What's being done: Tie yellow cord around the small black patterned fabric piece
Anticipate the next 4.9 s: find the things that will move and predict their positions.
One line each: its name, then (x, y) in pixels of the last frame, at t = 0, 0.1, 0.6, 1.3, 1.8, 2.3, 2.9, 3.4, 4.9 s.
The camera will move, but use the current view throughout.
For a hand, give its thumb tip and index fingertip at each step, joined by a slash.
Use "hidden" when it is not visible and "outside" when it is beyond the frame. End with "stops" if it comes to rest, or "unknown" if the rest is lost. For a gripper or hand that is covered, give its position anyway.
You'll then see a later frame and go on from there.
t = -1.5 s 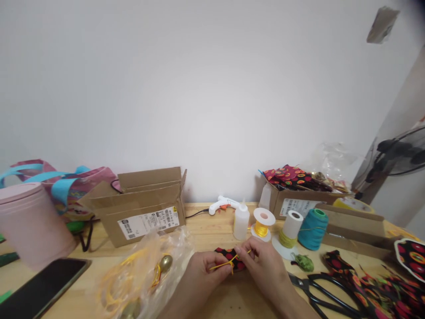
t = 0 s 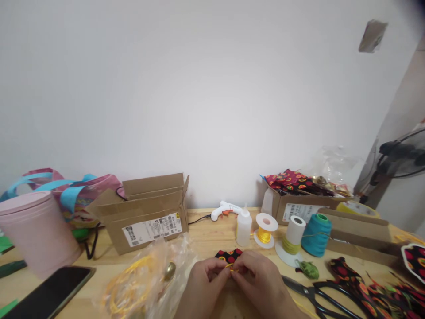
small black patterned fabric piece: (229, 256) (229, 256) (231, 257) (238, 264) (233, 259) (230, 260) stops
left hand: (230, 268)/(235, 271) (230, 268)/(235, 271) (230, 270)/(230, 254) (233, 274)/(230, 257) (232, 271)/(233, 259) (231, 270)/(235, 273) (233, 268)/(239, 264) (236, 270)/(242, 270) (232, 267)/(237, 276)
right hand: (237, 271)/(235, 274) (237, 271)/(235, 275) (235, 271)/(227, 279) (284, 239)/(286, 283) (239, 263)/(240, 271) (239, 263)/(239, 269) (238, 254)/(243, 263) (242, 248)/(243, 257) (242, 246)/(243, 257)

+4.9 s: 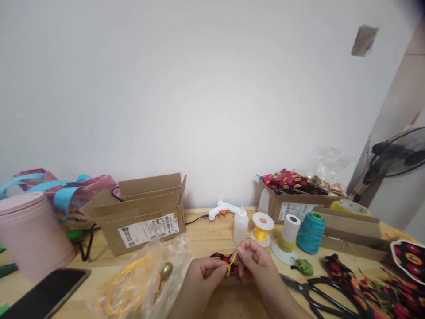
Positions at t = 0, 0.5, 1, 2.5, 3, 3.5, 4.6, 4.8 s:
right hand: (238, 245)/(239, 255) (238, 245)/(240, 256) (238, 244)/(241, 255) (233, 259)/(232, 261) (233, 264)/(230, 264) (232, 263)/(232, 263) (232, 266)/(232, 268) (233, 263)/(235, 268)

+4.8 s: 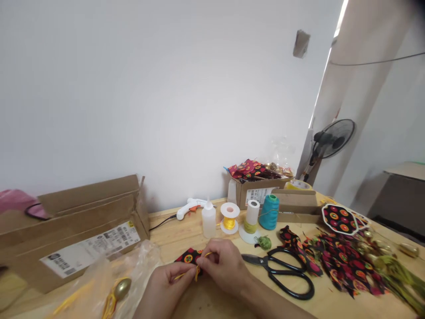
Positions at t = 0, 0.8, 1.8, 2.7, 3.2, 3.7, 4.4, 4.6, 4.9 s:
small black patterned fabric piece: (190, 258) (193, 261) (196, 262) (194, 261) (194, 257) (194, 261) (197, 254) stops
left hand: (199, 266)/(203, 271) (196, 266)/(201, 271) (197, 273)/(204, 288) (193, 272)/(200, 283) (195, 268)/(200, 272) (197, 270)/(196, 291) (196, 268)/(203, 280) (196, 270)/(202, 279) (198, 265)/(199, 280)
right hand: (201, 260)/(203, 264) (201, 256)/(205, 262) (206, 252)/(211, 259) (202, 254)/(207, 266) (202, 254)/(207, 267) (204, 251)/(209, 264) (206, 278)/(186, 269) (202, 284)/(184, 275) (201, 273)/(198, 277)

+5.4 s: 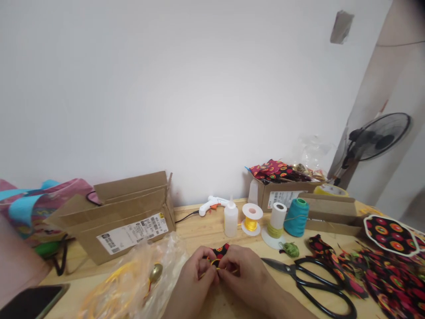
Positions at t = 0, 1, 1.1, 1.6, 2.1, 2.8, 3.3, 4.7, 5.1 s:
yellow cord: (215, 263) (217, 263) (216, 263) (223, 265) (222, 265) (223, 261) (224, 259) (223, 264) (224, 263)
small black patterned fabric piece: (222, 252) (221, 251) (221, 250) (225, 255) (224, 251) (220, 254) (218, 255) (221, 261) (222, 260)
left hand: (219, 263)/(218, 261) (219, 262)/(218, 255) (220, 261)/(219, 255) (220, 266)/(221, 258) (218, 267)/(221, 259) (222, 265)/(228, 265) (222, 260)/(228, 268) (222, 261)/(227, 277) (220, 263)/(225, 276)
right hand: (225, 271)/(221, 274) (228, 267)/(218, 277) (225, 264)/(221, 280) (256, 238)/(256, 254) (230, 270)/(227, 267) (229, 245)/(228, 246) (234, 236)/(235, 245) (233, 235)/(235, 242) (234, 233)/(237, 234)

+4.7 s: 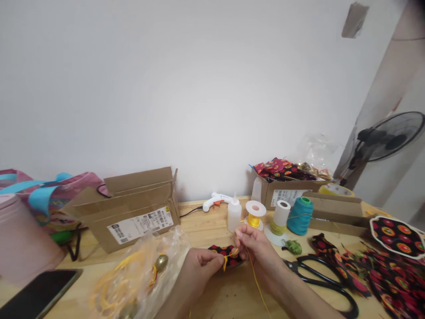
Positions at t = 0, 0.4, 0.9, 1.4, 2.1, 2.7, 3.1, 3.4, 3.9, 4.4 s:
small black patterned fabric piece: (224, 254) (226, 254) (215, 246) (220, 250) (221, 250) (221, 250) (220, 249) (222, 249) (220, 248) (218, 249)
left hand: (226, 255)/(230, 270) (224, 256)/(228, 269) (222, 251)/(228, 255) (223, 251)/(227, 255) (222, 251)/(225, 259) (223, 251)/(225, 257) (222, 250)/(224, 256) (224, 251)/(227, 255) (224, 251)/(226, 253) (224, 253)/(227, 258)
right hand: (237, 230)/(238, 237) (238, 229)/(240, 230) (226, 251)/(223, 260) (226, 248)/(223, 253) (230, 247)/(228, 256) (231, 246)/(231, 258) (229, 247)/(230, 255) (230, 250)/(227, 257) (230, 245)/(226, 253) (229, 246)/(226, 251)

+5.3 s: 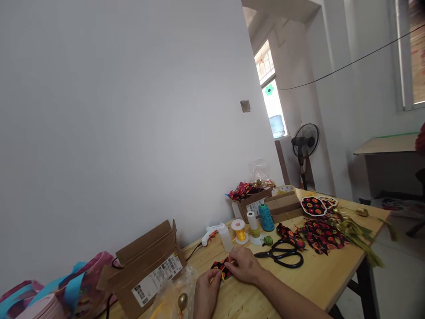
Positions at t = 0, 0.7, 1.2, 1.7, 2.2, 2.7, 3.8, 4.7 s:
small black patterned fabric piece: (221, 267) (224, 259) (222, 263) (222, 265) (219, 267) (226, 265) (224, 258) (224, 263)
left hand: (222, 272)/(224, 273) (225, 272)/(226, 277) (223, 270)/(223, 273) (223, 268)/(219, 263) (223, 270)/(219, 261) (224, 272)/(221, 266) (226, 265)/(227, 263) (230, 270)/(232, 271)
right hand: (228, 264)/(229, 267) (226, 273)/(218, 278) (227, 272)/(225, 274) (227, 268)/(226, 273) (223, 271)/(222, 273) (238, 264)/(238, 265) (229, 254)/(230, 256) (229, 244)/(232, 250)

